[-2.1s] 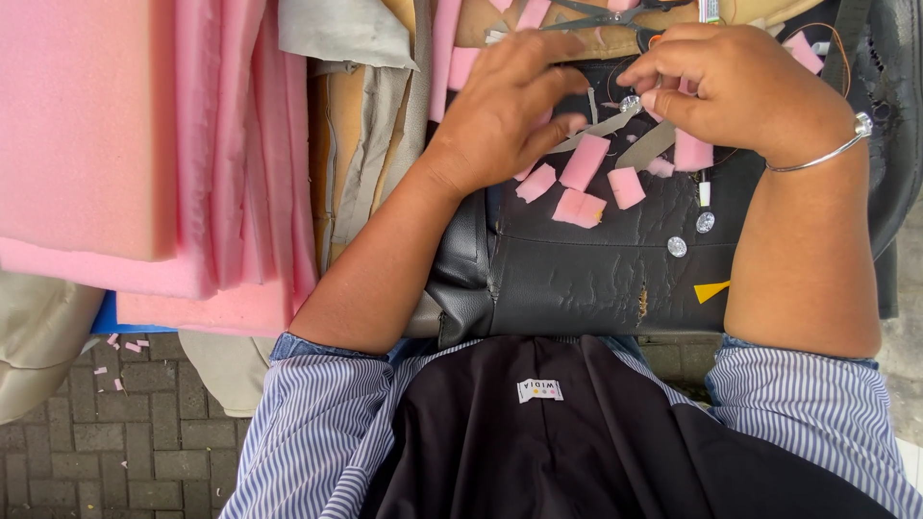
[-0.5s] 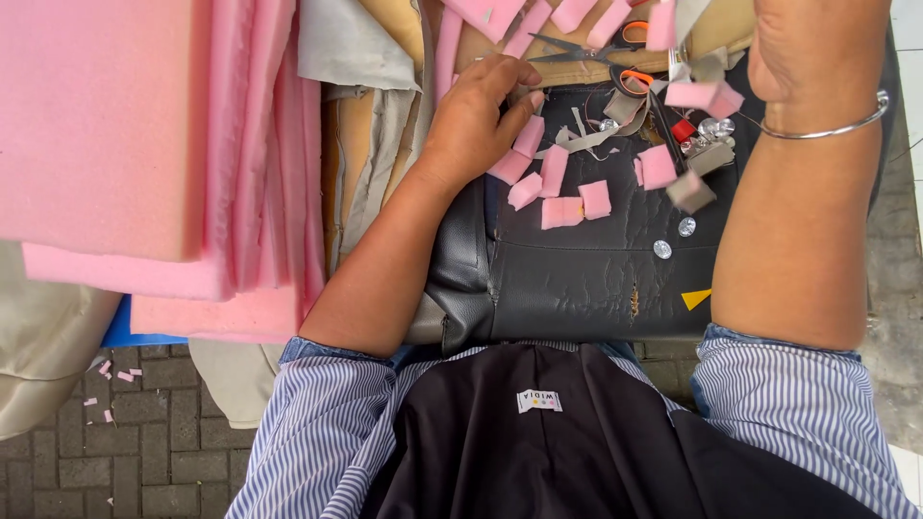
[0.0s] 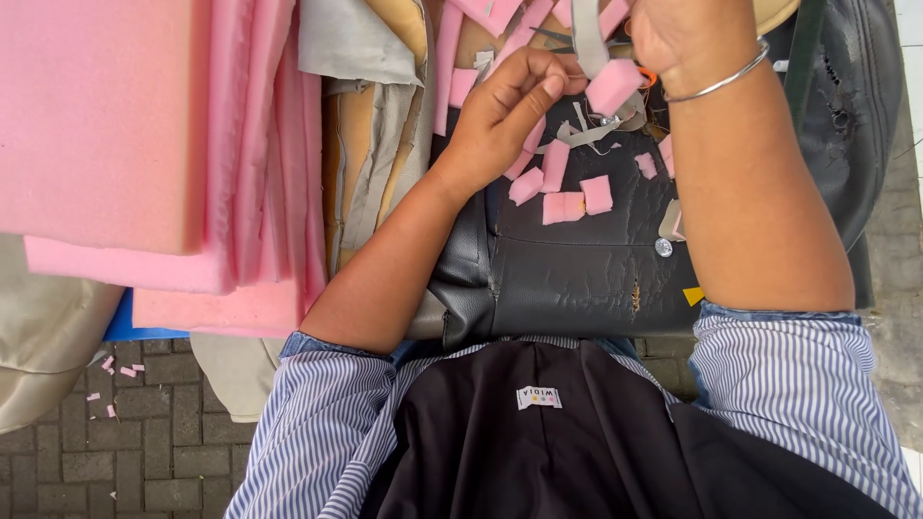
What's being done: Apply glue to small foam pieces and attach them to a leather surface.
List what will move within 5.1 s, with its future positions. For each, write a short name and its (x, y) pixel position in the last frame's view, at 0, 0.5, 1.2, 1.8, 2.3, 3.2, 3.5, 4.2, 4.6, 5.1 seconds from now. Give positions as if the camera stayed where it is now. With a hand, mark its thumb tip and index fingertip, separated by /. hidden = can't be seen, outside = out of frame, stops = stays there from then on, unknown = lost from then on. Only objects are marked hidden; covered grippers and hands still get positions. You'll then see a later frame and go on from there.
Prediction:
grey leather strip: hidden (593, 86) (613, 63) (629, 46) (668, 79) (558, 52) (565, 54) (568, 65) (568, 59) (598, 32)
grey leather strip: (595, 17) (501, 25) (495, 26) (477, 14) (482, 19) (547, 102) (547, 106) (546, 104) (545, 101) (620, 82)
small pink foam block: (616, 82) (543, 75) (564, 38) (590, 49) (652, 10) (534, 51) (538, 60) (537, 59) (535, 56) (570, 93)
left hand: (555, 81)/(562, 88) (516, 41)/(517, 39) (502, 34)/(510, 39) (474, 19)/(478, 13) (480, 17)/(474, 29) (542, 71)/(539, 42) (543, 77)/(543, 53) (543, 77)/(541, 46) (538, 71)/(538, 45) (532, 67)/(531, 14)

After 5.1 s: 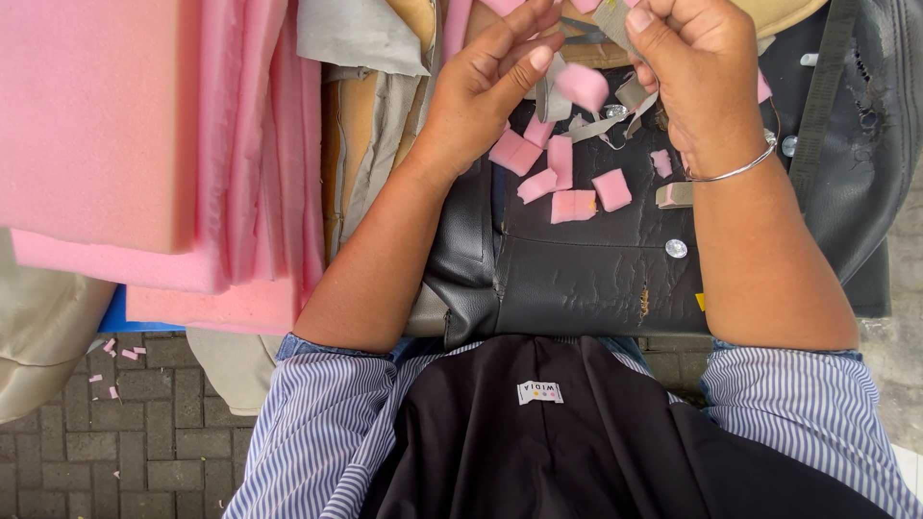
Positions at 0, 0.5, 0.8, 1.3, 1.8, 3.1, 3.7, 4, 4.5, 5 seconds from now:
grey leather strip: (614, 20) (616, 31) (613, 28) (665, 90) outside outside outside outside outside outside
small pink foam block: (581, 87) (636, 147) stops
small pink foam block: hidden hidden hidden hidden (633, 5) (633, 5) outside outside outside outside
left hand: (542, 59)/outside (511, 186)/(563, 162) (564, 241)/(590, 170) (606, 161)/(630, 119) (561, 99)/(558, 72) (561, 110)/(553, 90) (659, 38)/outside (680, 16)/outside outside (620, 31)/(624, 9)
right hand: (632, 11)/(635, 40) (631, 9)/(635, 35) (630, 11)/(637, 33) outside/(670, 23) outside outside outside outside outside outside

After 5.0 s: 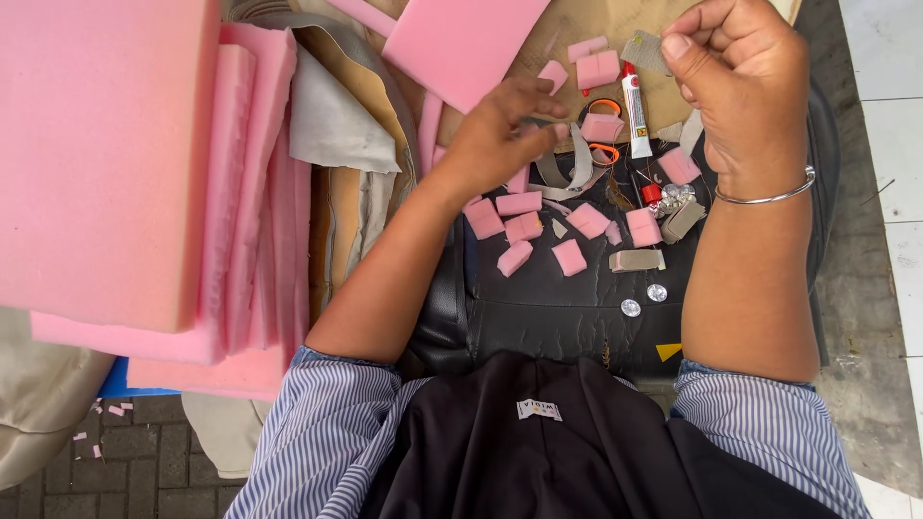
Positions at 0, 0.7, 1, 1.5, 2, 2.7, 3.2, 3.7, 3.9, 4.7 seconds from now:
grey leather strip: (646, 52) (604, 86) (649, 56) (630, 65) (593, 89) (560, 111) (563, 112) (562, 108) (566, 104) (551, 73)
small pink foam block: (562, 98) (561, 85) (553, 90) (540, 99) (529, 106) (555, 105) (552, 111) (548, 105) (545, 101) (547, 97)
square pink foam block: (597, 69) (597, 69) (597, 69) (599, 62) (565, 125) (565, 125) (565, 125) (565, 125) (565, 125) hidden
left hand: (562, 133)/(566, 114) (559, 105)/(559, 66) (585, 109)/(578, 93) (607, 84)/(602, 37) (538, 130)/(539, 79) (551, 128)/(557, 93) (560, 137)/(565, 95) (549, 123)/(562, 94) (549, 118)/(558, 89) (534, 95)/(536, 68)
right hand: (669, 39)/(680, 30) (614, 75)/(621, 60) (666, 43)/(677, 27) (648, 52)/(658, 35) (609, 77)/(613, 59) (571, 102)/(575, 79) (576, 101)/(577, 80) (571, 97)/(572, 76) (562, 100)/(564, 64) (541, 97)/(565, 101)

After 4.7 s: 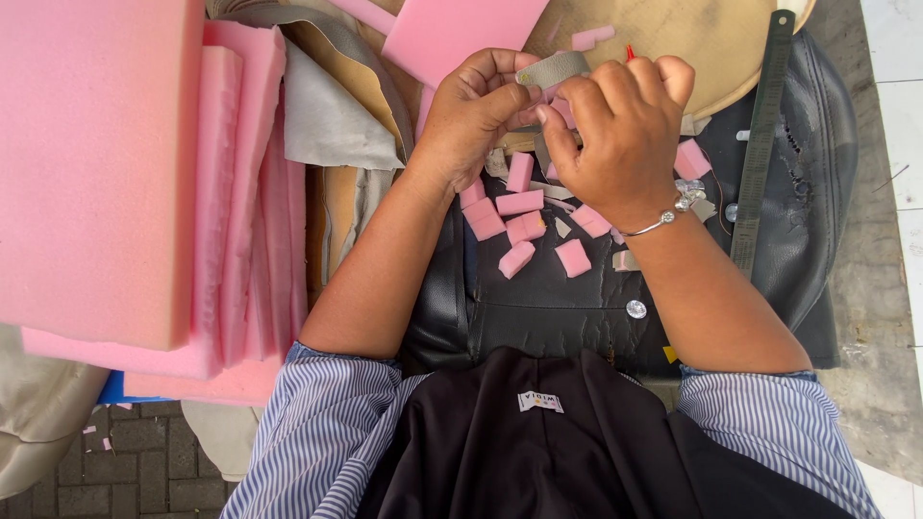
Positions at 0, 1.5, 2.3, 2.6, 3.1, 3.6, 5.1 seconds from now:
grey leather strip: (552, 69) (525, 134) (541, 142) (547, 150) (544, 157) (522, 117) (503, 181)
small pink foam block: (548, 95) hidden (524, 116) (520, 119) (528, 132) (525, 138) (491, 103)
left hand: (534, 92)/(536, 63) (505, 145)/(510, 115) (505, 126)/(502, 117) (505, 123)/(502, 118) (508, 123)/(515, 125) (508, 122)/(517, 116) (481, 102)/(487, 96)
right hand: (542, 97)/(567, 100) (545, 140)/(540, 127) (529, 146)/(538, 135) (525, 146)/(528, 141) (538, 137)/(549, 111) (534, 143)/(543, 122) (494, 166)/(493, 167)

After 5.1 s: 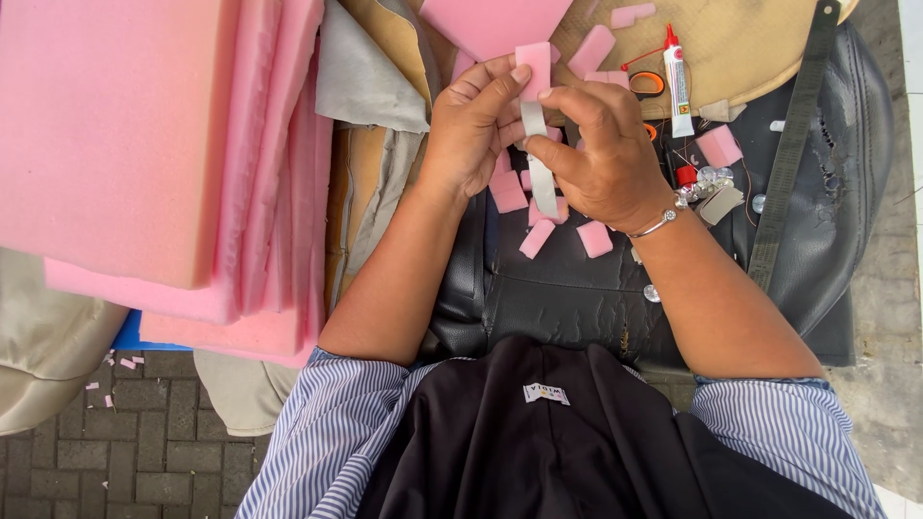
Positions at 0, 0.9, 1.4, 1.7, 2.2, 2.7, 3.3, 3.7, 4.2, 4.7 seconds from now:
orange-handled scissors: (635, 89) (635, 89) (635, 89) (635, 89) (635, 89) (635, 89) (635, 89) (635, 89) (635, 89) (610, 74)
grey leather strip: (538, 151) (625, 112) (628, 97) (630, 102) (619, 108) (603, 108) (599, 111) (598, 112) (545, 56) (528, 52)
small pink foam block: (534, 69) (568, 104) (569, 115) (569, 123) (569, 130) (565, 123) (549, 111) (546, 115) (501, 76) (487, 72)
left hand: (523, 69)/(529, 64) (563, 114)/(580, 94) (571, 137)/(580, 106) (570, 139)/(585, 113) (559, 123)/(579, 117) (563, 122)/(565, 105) (565, 128)/(556, 71) (560, 122)/(563, 86) (519, 75)/(505, 45) (505, 69)/(494, 39)
right hand: (531, 134)/(531, 135) (587, 97)/(597, 97) (597, 97)/(604, 91) (596, 97)/(606, 96) (583, 109)/(594, 109) (584, 113)/(586, 110) (592, 122)/(597, 74) (595, 127)/(593, 73) (655, 109)/(642, 86) (664, 96)/(652, 45)

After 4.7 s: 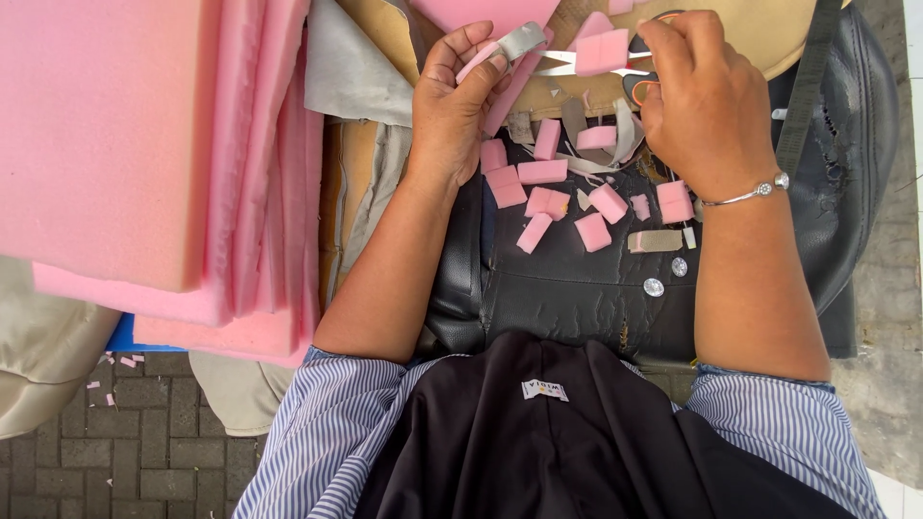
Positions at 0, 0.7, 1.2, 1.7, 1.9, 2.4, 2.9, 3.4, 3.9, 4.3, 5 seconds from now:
orange-handled scissors: (606, 63) (635, 43) (529, 112) (531, 105) (533, 95) (530, 91) (533, 89) (539, 83) (524, 96) stops
grey leather strip: (521, 40) (512, 33) (493, 30) (499, 22) (518, 39) (532, 38) (532, 40) (540, 36) (519, 24) (535, 29) (529, 39)
small pink foam block: (479, 62) (473, 55) (465, 45) (469, 42) (482, 51) (490, 56) (490, 57) (491, 56) (487, 58) stops
left hand: (497, 59)/(485, 28) (492, 51)/(476, 20) (480, 44)/(464, 14) (477, 45)/(459, 19) (493, 54)/(472, 22) stops
right hand: (662, 84)/(649, 32) (648, 75)/(650, 20) (576, 130)/(558, 124) (587, 119)/(558, 124) (584, 111)/(554, 114) (573, 113)/(543, 114) (573, 109)/(545, 116) (575, 103)/(547, 105) (565, 118)/(526, 91) (554, 124)/(527, 92) (557, 118)/(533, 111)

